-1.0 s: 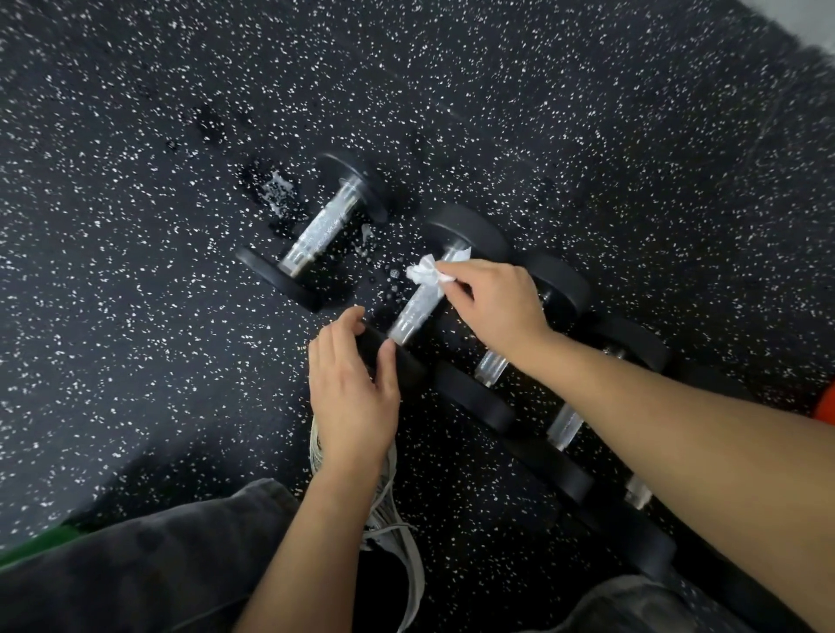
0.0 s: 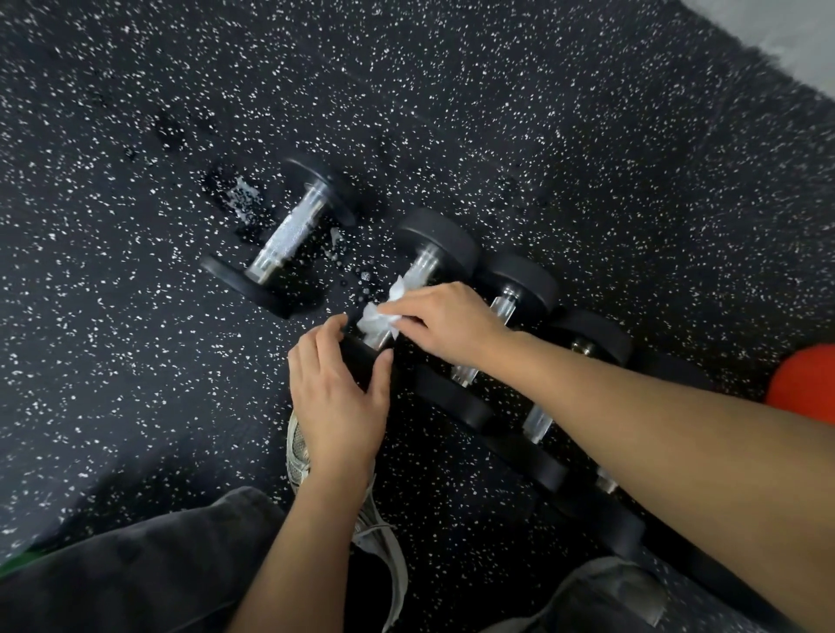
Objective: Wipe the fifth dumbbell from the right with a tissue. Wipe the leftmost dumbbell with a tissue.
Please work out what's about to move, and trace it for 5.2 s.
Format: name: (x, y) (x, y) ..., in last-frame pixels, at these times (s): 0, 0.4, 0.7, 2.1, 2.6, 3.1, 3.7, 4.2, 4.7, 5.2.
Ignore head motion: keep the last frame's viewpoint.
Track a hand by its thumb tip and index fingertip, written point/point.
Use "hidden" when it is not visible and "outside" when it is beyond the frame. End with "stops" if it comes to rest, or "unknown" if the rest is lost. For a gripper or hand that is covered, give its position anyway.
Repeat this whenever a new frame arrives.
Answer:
white tissue: (381, 317) (383, 315) (373, 317) (365, 263) (362, 325) (382, 287) (308, 183) (303, 210) (284, 196) (242, 262)
small black dumbbell with chrome handle: (287, 236) (287, 236) (287, 236) (287, 236) (287, 236) (287, 236) (287, 236) (227, 193) (258, 219) (281, 229)
black dumbbell with chrome handle: (402, 296) (401, 294) (392, 289) (371, 285) (398, 290) stops
left hand: (382, 351)/(339, 323) (376, 347)/(334, 321) (363, 337)/(321, 316) (336, 331)/(298, 314) (358, 346)/(336, 324) (372, 265)/(348, 229) (200, 162)/(128, 21) (196, 223)/(140, 181) (214, 248)/(151, 210) (215, 265)/(189, 238)
right hand: (394, 315)/(376, 300) (406, 311)/(387, 295) (397, 327)/(376, 310) (381, 263)/(377, 257) (377, 320)/(369, 317) (391, 282)/(387, 276) (351, 181)/(341, 162) (324, 211)/(315, 200) (298, 204)/(292, 186) (256, 266)/(245, 258)

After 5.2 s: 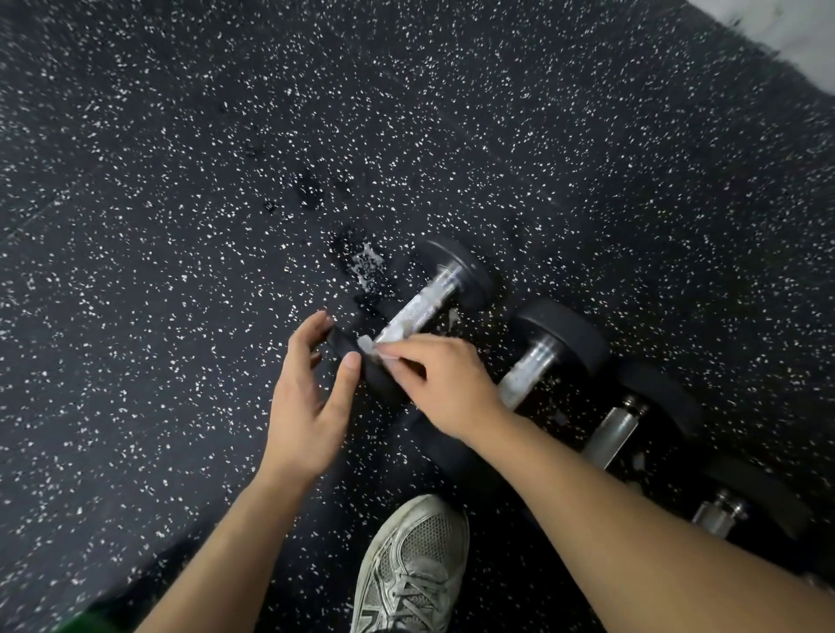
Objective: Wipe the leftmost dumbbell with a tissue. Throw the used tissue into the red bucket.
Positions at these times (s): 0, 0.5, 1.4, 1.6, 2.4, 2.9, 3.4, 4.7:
white tissue: (372, 347) (425, 310) (447, 306) (406, 358) (394, 325) (409, 290) (362, 301) outside
small black dumbbell with chrome handle: (414, 315) (416, 330) (433, 350) (442, 341) (415, 324) (397, 311) (379, 284) hidden
left hand: (354, 356)/(326, 316) (368, 366)/(329, 320) (415, 416)/(364, 356) (422, 421)/(368, 359) (369, 373)/(334, 334) (357, 361)/(320, 316) (333, 338)/(294, 295) unknown
right hand: (387, 355)/(375, 343) (444, 311)/(438, 289) (470, 312)/(463, 294) (416, 363)/(402, 349) (421, 325)/(409, 304) (425, 304)/(419, 283) (380, 315)/(376, 305) outside

